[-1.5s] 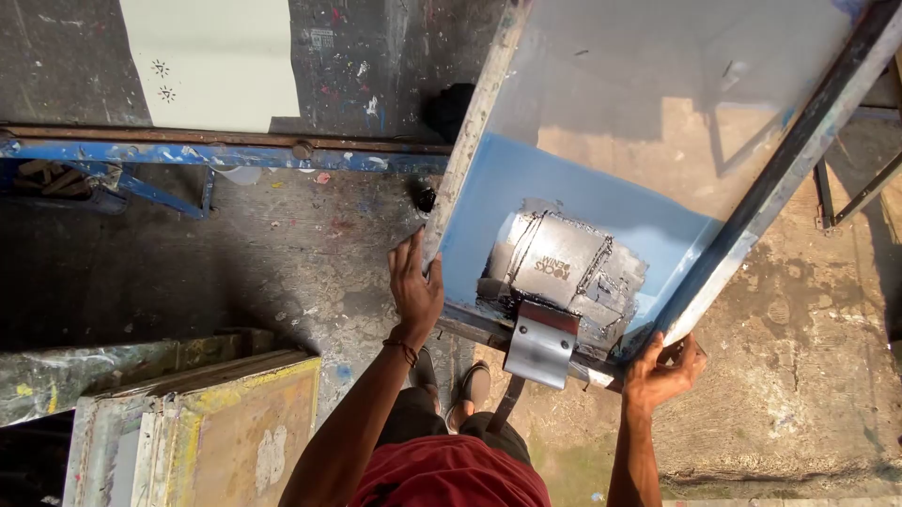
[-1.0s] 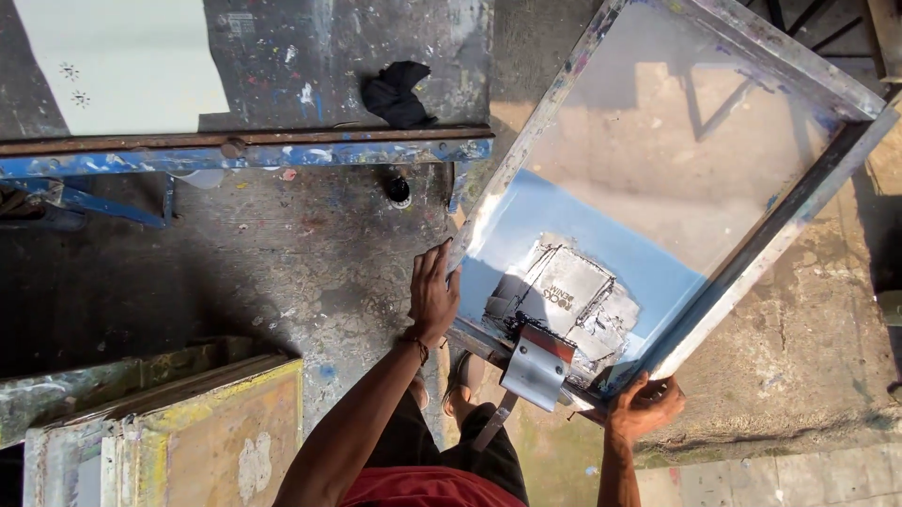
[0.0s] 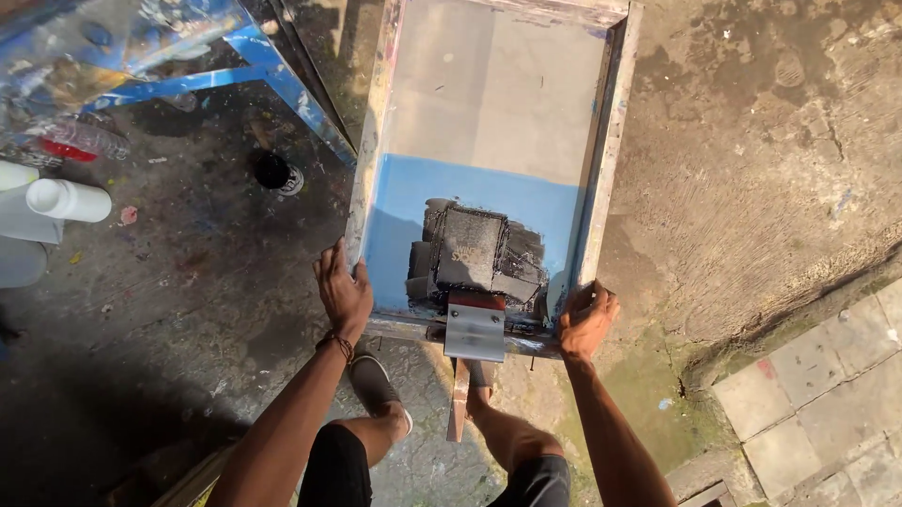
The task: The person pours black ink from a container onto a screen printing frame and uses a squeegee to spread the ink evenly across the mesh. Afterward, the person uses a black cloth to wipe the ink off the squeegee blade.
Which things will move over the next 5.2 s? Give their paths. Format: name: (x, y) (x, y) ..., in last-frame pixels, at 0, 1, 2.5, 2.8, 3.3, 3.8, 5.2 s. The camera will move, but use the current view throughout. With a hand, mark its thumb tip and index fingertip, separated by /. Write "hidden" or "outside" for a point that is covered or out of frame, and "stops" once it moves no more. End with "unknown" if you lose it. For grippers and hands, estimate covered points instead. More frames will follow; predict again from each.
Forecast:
wooden screen printing frame with blue mesh: (488, 166) (488, 194) (492, 206) (492, 206) (481, 207) (478, 206) (460, 211)
white cup of black ink: (278, 175) (278, 175) (278, 175) (278, 175) (278, 175) (278, 175) (291, 122)
wooden stirring stick: hidden hidden (280, 81) (280, 81) (280, 81) (280, 81) (264, 62)
left hand: (359, 259)/(345, 240) (375, 256)/(367, 232) (401, 250)/(404, 233) (383, 256)/(372, 231) (379, 265)/(368, 242) (371, 267)/(359, 248) (312, 140)/(278, 123)
right hand: (571, 294)/(590, 283) (554, 301)/(569, 291) (451, 346)/(470, 326) (543, 284)/(555, 264) (564, 274)/(577, 259) (548, 285)/(557, 258) (323, 168)/(312, 125)

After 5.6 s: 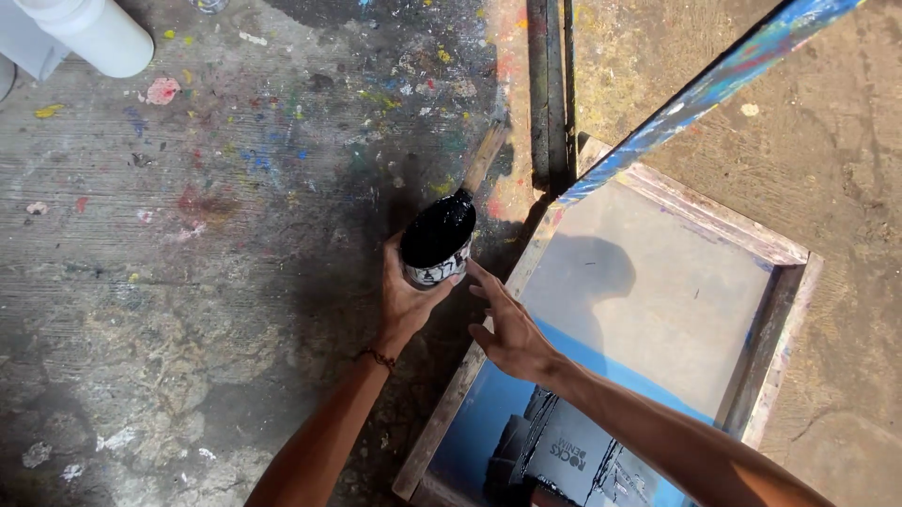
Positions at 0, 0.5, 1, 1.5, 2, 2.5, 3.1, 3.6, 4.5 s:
metal-handled squeegee with red blade: (550, 499) (550, 499) (549, 479) outside outside outside (580, 486) (556, 478) (597, 499)
white cup of black ink: (437, 242) (586, 456) outside (607, 504) outside outside (561, 462) (546, 456) (553, 462)
wooden stirring stick: (479, 166) (660, 382) (713, 438) (670, 423) outside (610, 455) (505, 395) (490, 386) (504, 389)
left hand: (460, 277)/(417, 232) (550, 422)/(497, 351) (560, 451)/(508, 379) (555, 453)/(508, 374) (564, 472)/(520, 378) (576, 473)/(529, 379) (530, 420)/(482, 351) (534, 416)/(471, 345) (536, 420)/(480, 352)
right hand: (477, 327)/(466, 257) (555, 493)/(563, 440) outside/(574, 497) outside (624, 425)/(632, 448) (624, 393)/(619, 369) (593, 491)/(587, 475) (559, 491)/(554, 471) (605, 485)/(591, 477)

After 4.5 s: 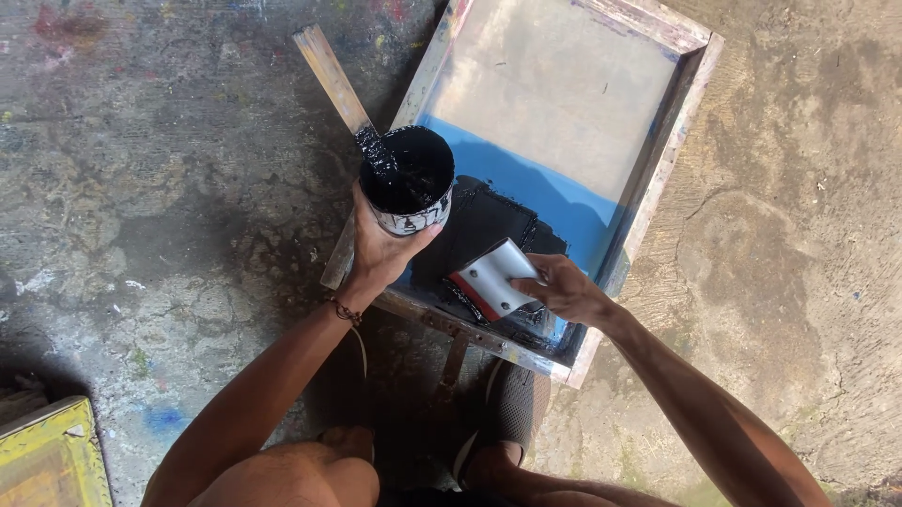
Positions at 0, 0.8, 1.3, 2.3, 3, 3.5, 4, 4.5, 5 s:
metal-handled squeegee with red blade: (495, 280) (636, 230) (581, 215) (591, 209) (557, 250) (554, 244) (527, 301) (559, 289) (673, 204)
white cup of black ink: (407, 180) (475, 197) (471, 203) (438, 176) (430, 174) (431, 176) (434, 176) (445, 175) (473, 162)
wooden stirring stick: (345, 99) (405, 97) (386, 94) (363, 76) (358, 76) (362, 76) (367, 76) (381, 66) (402, 35)
left hand: (445, 229)/(387, 169) (509, 256)/(444, 169) (501, 266)/(431, 166) (474, 240)/(415, 159) (464, 232)/(406, 155) (464, 234)/(412, 159) (466, 232)/(413, 160) (480, 232)/(416, 156) (506, 228)/(438, 143)
right hand: (512, 285)/(501, 283) (622, 243)/(664, 239) (579, 225)/(598, 217) (614, 224)/(633, 178) (569, 264)/(560, 251) (563, 254)/(549, 246) (536, 313)/(519, 307) (571, 308)/(571, 286) (650, 221)/(698, 212)

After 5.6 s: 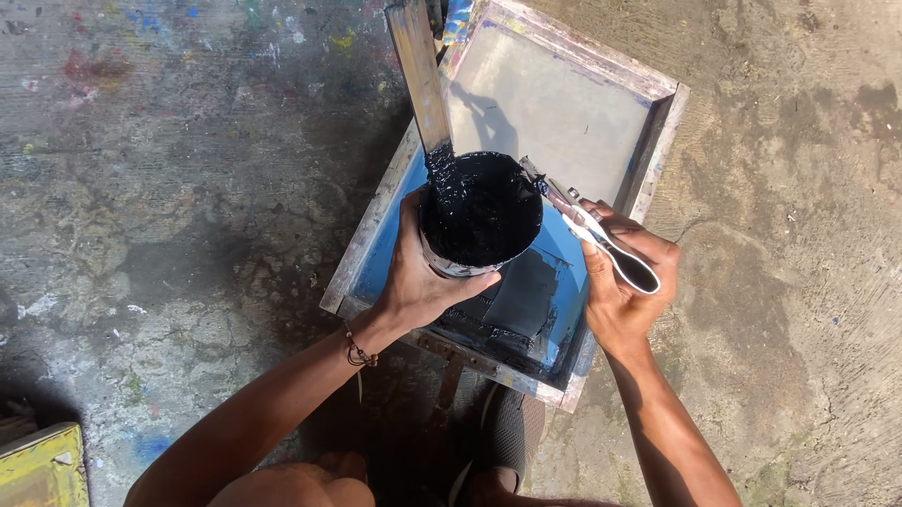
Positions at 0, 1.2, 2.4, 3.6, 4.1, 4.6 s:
metal-handled squeegee with red blade: (589, 228) (460, 300) (580, 271) (497, 265) (487, 242) (477, 230)
white cup of black ink: (479, 213) (418, 200) (426, 210) (411, 201) stops
wooden stirring stick: (424, 99) (354, 119) (359, 116) (338, 112) stops
left hand: (503, 276)/(444, 182) (452, 263)/(398, 186) (462, 269)/(403, 193) (442, 273)/(389, 189) (441, 268)/(393, 194) (437, 259)/(385, 188)
right hand: (580, 232)/(611, 231) (470, 307)/(454, 296) (582, 293)/(607, 270) (516, 274)/(505, 263) (503, 255)/(488, 241) (492, 246)/(478, 226)

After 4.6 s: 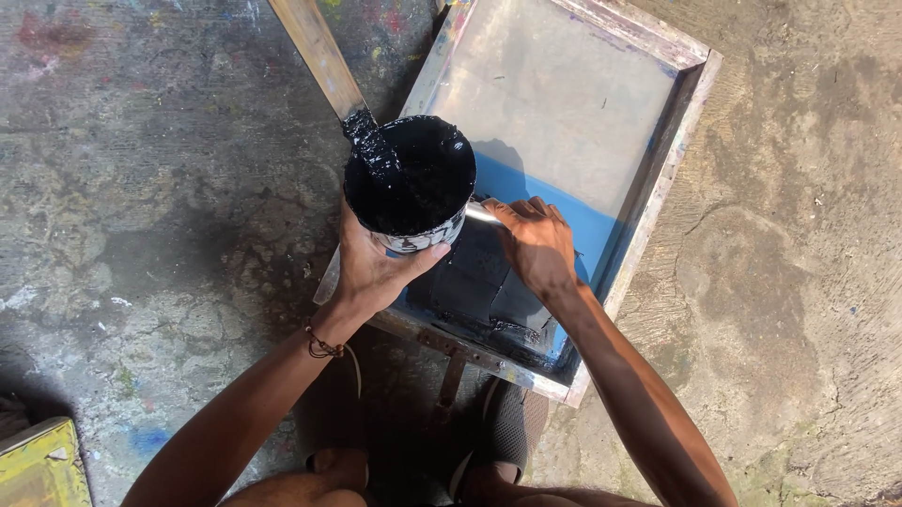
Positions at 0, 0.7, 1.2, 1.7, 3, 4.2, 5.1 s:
metal-handled squeegee with red blade: (483, 213) (493, 233) (630, 229) (582, 235) (541, 266) (606, 277) (600, 242)
white cup of black ink: (410, 183) (405, 181) (451, 206) (470, 236) (435, 193) (446, 201) (481, 225)
wooden stirring stick: (333, 77) (325, 71) (394, 89) (421, 119) (379, 100) (389, 94) (434, 103)
left hand: (442, 248)/(386, 169) (442, 245)/(377, 164) (481, 273)/(420, 175) (482, 300)/(435, 192) (464, 258)/(413, 175) (472, 269)/(420, 181) (493, 296)/(452, 185)
right hand: (499, 229)/(485, 208) (508, 240)/(497, 226) (630, 248)/(683, 247) (580, 243)/(596, 239) (555, 278)/(544, 265) (610, 302)/(635, 274) (600, 254)/(616, 242)

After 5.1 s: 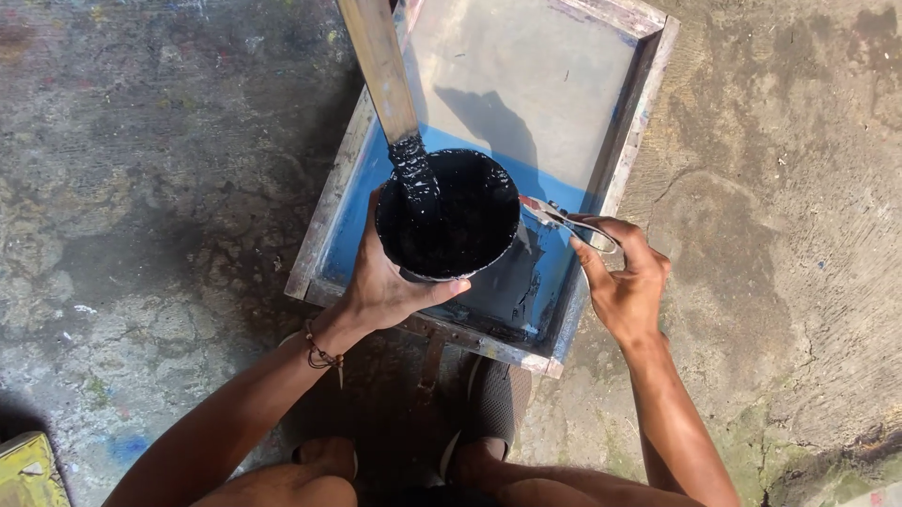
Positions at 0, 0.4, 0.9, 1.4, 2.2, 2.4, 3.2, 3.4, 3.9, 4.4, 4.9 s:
metal-handled squeegee with red blade: (568, 225) (521, 272) (522, 275) (493, 318) (416, 232) (450, 202) (581, 142) (559, 154) (502, 201) (432, 199) (438, 196)
white cup of black ink: (447, 215) (413, 185) (403, 177) (397, 173) (344, 165) (343, 161) (404, 167) (412, 162) (372, 135) (356, 137) (352, 133)
wooden stirring stick: (390, 96) (352, 87) (349, 93) (340, 93) (257, 74) (236, 40) (320, 16) outside outside (266, 27) (257, 21)
left hand: (464, 285)/(416, 177) (444, 257)/(392, 170) (435, 249)/(388, 168) (427, 238)/(366, 153) (388, 227)/(320, 150) (387, 225)/(318, 145) (440, 241)/(366, 132) (449, 241)/(375, 126) (417, 222)/(352, 114) (397, 213)/(327, 123) (400, 209)/(326, 123)
right hand: (569, 237)/(583, 225) (528, 282)/(518, 273) (539, 281)/(522, 270) (511, 327)/(496, 313) (430, 228)/(410, 220) (455, 215)/(454, 197) (587, 172)/(658, 168) (554, 166)/(607, 164) (503, 214)/(510, 190) (419, 202)/(433, 195) (440, 208)/(441, 193)

